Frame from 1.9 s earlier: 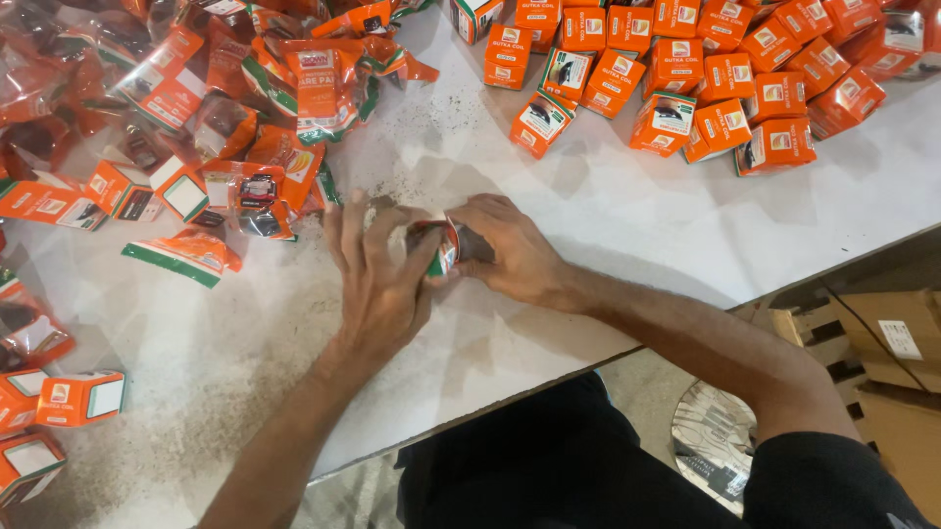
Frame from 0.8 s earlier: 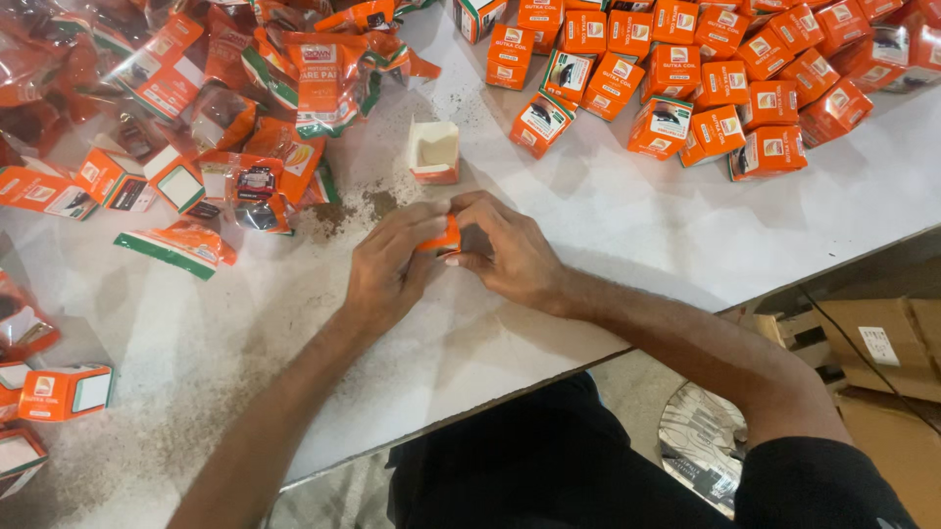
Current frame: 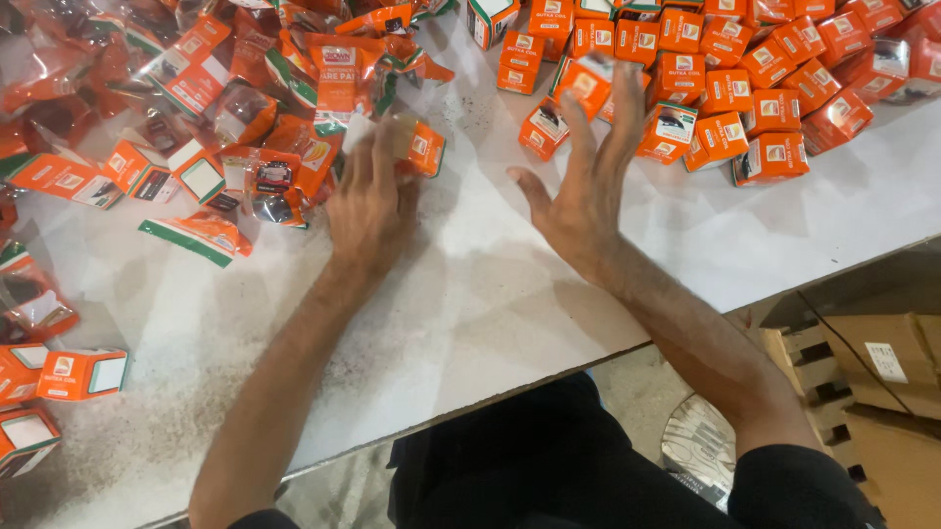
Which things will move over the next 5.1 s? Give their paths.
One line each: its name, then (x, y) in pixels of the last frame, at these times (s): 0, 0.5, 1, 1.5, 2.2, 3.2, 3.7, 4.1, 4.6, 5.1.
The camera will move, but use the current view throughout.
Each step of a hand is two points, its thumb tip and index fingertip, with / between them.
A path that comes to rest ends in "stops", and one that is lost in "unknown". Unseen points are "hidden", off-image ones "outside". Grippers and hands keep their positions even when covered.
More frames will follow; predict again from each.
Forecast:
small orange carton: (585, 85) (721, 54) stops
small orange carton: (407, 147) (451, 234) (471, 217) (476, 227) (476, 231) (490, 234) (495, 235) (498, 236) (655, 56) (655, 56)
small orange carton: hidden hidden hidden hidden hidden (276, 235) (276, 235) (276, 235) (450, 228) (486, 238)
orange and clear plastic packet: (240, 113) (240, 113) (193, 120) (467, 217) (459, 224) hidden hidden hidden hidden hidden
orange and clear plastic packet: hidden hidden hidden hidden hidden hidden hidden hidden (340, 172) (371, 202)
left hand: (413, 174)/(404, 152) (334, 167)/(300, 119) (217, 96)/(194, 86) (476, 251)/(466, 252) (475, 231)/(441, 197) (471, 230)/(481, 205) (494, 262)/(487, 250) (447, 275)/(478, 243) (438, 258)/(415, 228) (380, 223)/(366, 176)
right hand: (514, 164)/(571, 109) (450, 263)/(455, 207) (479, 247)/(462, 187) (482, 276)/(484, 209) (484, 269)/(481, 213) (495, 256)/(503, 215) (491, 259)/(508, 211) (512, 259)/(493, 223) (461, 315)/(458, 212) (486, 266)/(481, 210)

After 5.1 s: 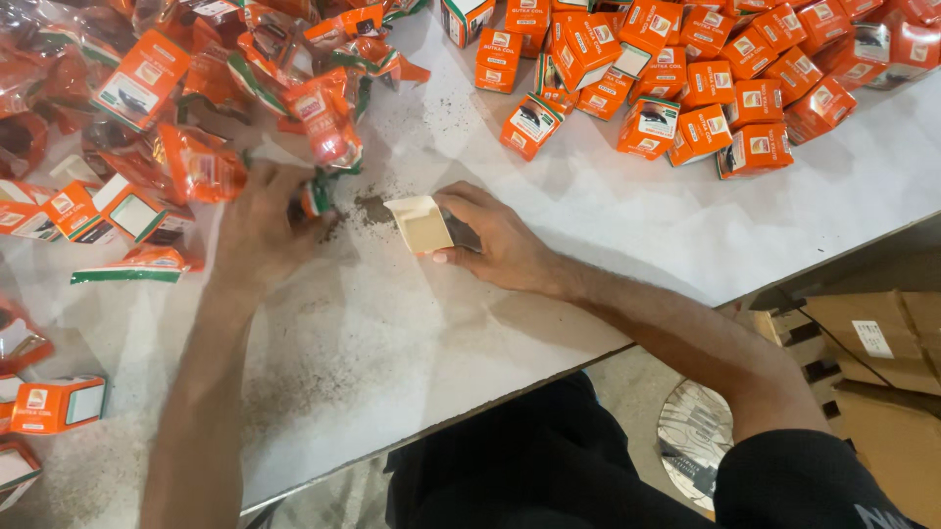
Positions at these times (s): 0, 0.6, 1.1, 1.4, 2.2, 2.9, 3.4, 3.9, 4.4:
small orange carton: (425, 231) (427, 227) (420, 222) (418, 224) (428, 233) (508, 84) (526, 28) stops
small orange carton: (129, 209) (129, 209) (129, 209) (129, 209) (129, 209) (129, 209) (442, 194) (434, 205) (435, 232)
orange and clear plastic packet: (312, 198) (426, 229) (421, 223) (409, 224) hidden hidden hidden hidden hidden
orange and clear plastic packet: (326, 121) (326, 121) (326, 121) (326, 121) (326, 121) (326, 121) (326, 121) (352, 175) (412, 235)
left hand: (328, 219)/(309, 172) (432, 250)/(423, 221) (422, 225)/(377, 190) (420, 222)/(419, 196) (432, 256)/(427, 224) (141, 227)/(67, 164) (450, 252)/(453, 215) (367, 201)/(347, 166) (419, 247)/(400, 248)
right hand: (436, 259)/(427, 203) (447, 253)/(437, 204) (442, 261)/(439, 194) (444, 258)/(429, 211) (443, 249)/(454, 207) (467, 170)/(490, 114) (443, 245)/(432, 170) (445, 241)/(452, 159) (439, 252)/(430, 207)

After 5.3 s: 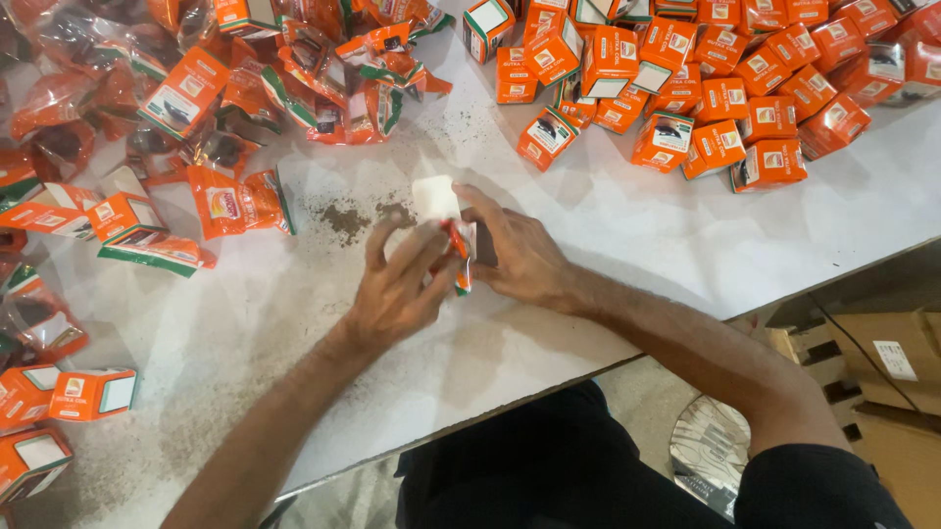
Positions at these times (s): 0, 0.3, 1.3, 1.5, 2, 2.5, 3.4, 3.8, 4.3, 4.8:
small orange carton: (450, 232) (445, 233) (443, 224) (440, 220) (444, 217) (500, 10) stops
small orange carton: (247, 13) (247, 13) (247, 13) (247, 13) (239, 7) (232, 2) (451, 182) (436, 201) (426, 192) (423, 192)
orange and clear plastic packet: (373, 112) (373, 112) (373, 112) (373, 112) (373, 112) (373, 112) (376, 135) (422, 199) stops
left hand: (447, 268)/(454, 249) (437, 256)/(443, 233) (429, 231)/(430, 198) (437, 236)/(433, 215) (434, 241)/(428, 231) (251, 6)/outside (356, 144)/(380, 118) (428, 229)/(417, 202) (426, 196)/(418, 186) (416, 183)/(410, 174)
right hand: (468, 275)/(460, 187) (457, 278)/(459, 188) (459, 245)/(451, 207) (458, 235)/(460, 193) (455, 232)/(444, 207) (422, 205)/(420, 137) (452, 215)/(455, 156) (440, 238)/(435, 184) stops

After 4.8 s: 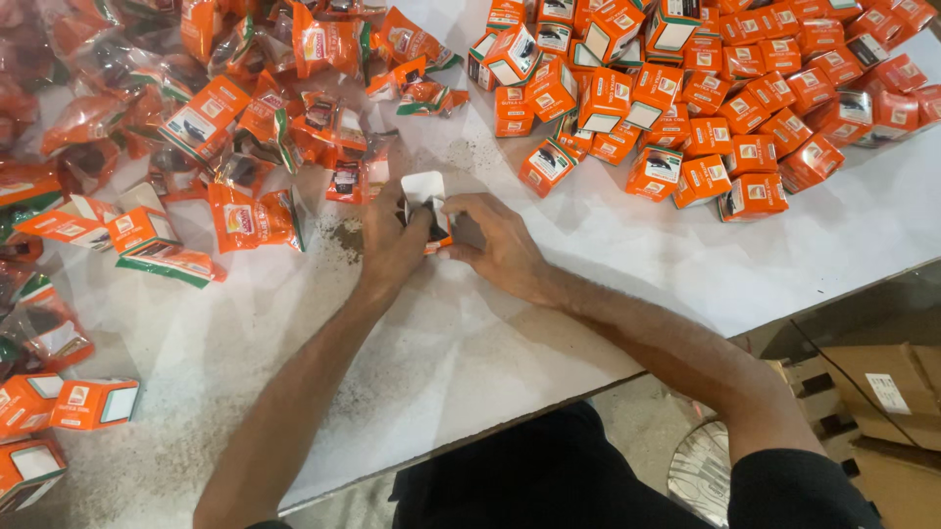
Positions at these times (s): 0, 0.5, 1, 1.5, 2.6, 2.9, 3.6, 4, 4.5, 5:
small orange carton: (429, 217) (433, 227) (441, 226) (462, 186) (550, 132) stops
small orange carton: (143, 231) (143, 231) (143, 231) (143, 231) (143, 231) (459, 132) (421, 234) (434, 224) (422, 231) (414, 234)
orange and clear plastic packet: (357, 178) (357, 178) (357, 178) (357, 178) (409, 211) (421, 219) (321, 209) (425, 233) (427, 233) hidden
left hand: (423, 209)/(418, 201) (422, 211)/(426, 201) (436, 243)/(431, 226) (381, 255)/(381, 231) (377, 182)/(378, 123) (430, 236)/(434, 169) (316, 231)/(313, 218) (417, 253)/(406, 254) (427, 232)/(416, 208) (409, 243)/(423, 218)
right hand: (443, 257)/(444, 207) (449, 252)/(435, 223) (443, 251)/(449, 203) (471, 208)/(464, 190) (428, 250)/(445, 174) (442, 198)/(447, 136) (429, 255)/(409, 203) (443, 255)/(409, 219) (440, 266)/(431, 211) (441, 263)/(424, 222)

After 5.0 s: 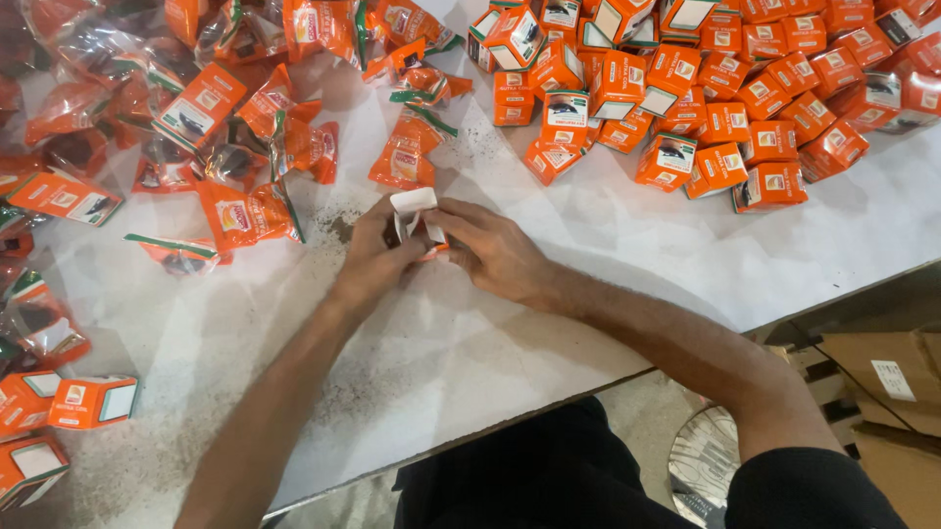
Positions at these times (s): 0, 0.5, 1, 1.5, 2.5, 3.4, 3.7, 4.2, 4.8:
small orange carton: (421, 226) (432, 233) (437, 230) (508, 102) hidden hidden hidden hidden hidden
small orange carton: (200, 107) (200, 107) (200, 107) (200, 107) (445, 205) (421, 222) (418, 220) (426, 225) (429, 228)
orange and clear plastic packet: (409, 148) (409, 148) (409, 148) (409, 148) (366, 155) (420, 224) (412, 220) hidden hidden
left hand: (415, 236)/(429, 210) (421, 232)/(425, 207) (436, 257)/(425, 245) (289, 186)/(274, 159) (385, 177)/(373, 142) (412, 220)/(389, 193) (418, 223)/(414, 210) (418, 229)/(419, 199) (426, 258)/(421, 244)
right hand: (449, 256)/(431, 215) (442, 258)/(446, 213) (445, 254)/(442, 202) (477, 153)/(491, 104) (456, 239)/(458, 170) (438, 256)/(429, 192) (442, 252)/(427, 206) (436, 247)/(444, 221) (443, 248)/(437, 231)

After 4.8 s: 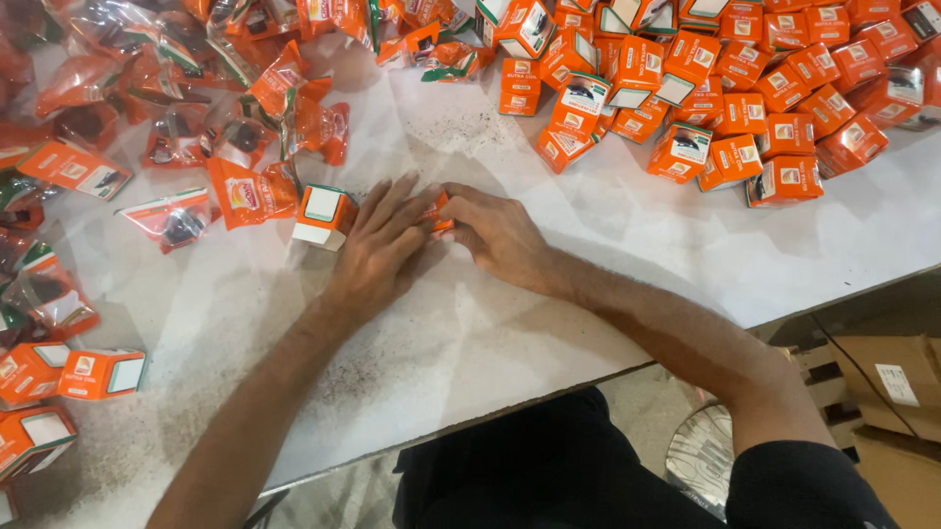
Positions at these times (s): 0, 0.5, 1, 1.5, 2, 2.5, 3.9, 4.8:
small orange carton: (438, 215) (582, 33) (616, 18) (616, 18) (616, 18) (616, 18) hidden hidden
small orange carton: (324, 217) (330, 214) (439, 192) (438, 203) (431, 197) (432, 203) (600, 32) (600, 32)
small orange carton: (77, 169) (77, 169) (77, 169) (77, 169) (77, 169) (77, 169) (301, 175) (445, 211)
orange and clear plastic packet: (319, 129) (319, 129) (329, 133) (436, 210) (435, 204) (431, 206) hidden hidden
orange and clear plastic packet: (254, 191) (254, 191) (254, 191) (254, 191) (254, 191) (254, 191) (254, 191) (400, 207)
left hand: (434, 244)/(429, 230) (345, 251)/(312, 211) (321, 145)/(333, 125) (438, 232)/(429, 205) (428, 199)/(408, 176) (419, 188)/(426, 192) (297, 183)/(279, 154) (407, 227)/(399, 200)
right hand: (452, 235)/(445, 217) (466, 179)/(498, 113) (449, 223)/(451, 164) (445, 240)/(444, 192) (446, 234)/(452, 171) (452, 236)/(432, 198) (417, 267)/(407, 186) (451, 241)/(444, 190)

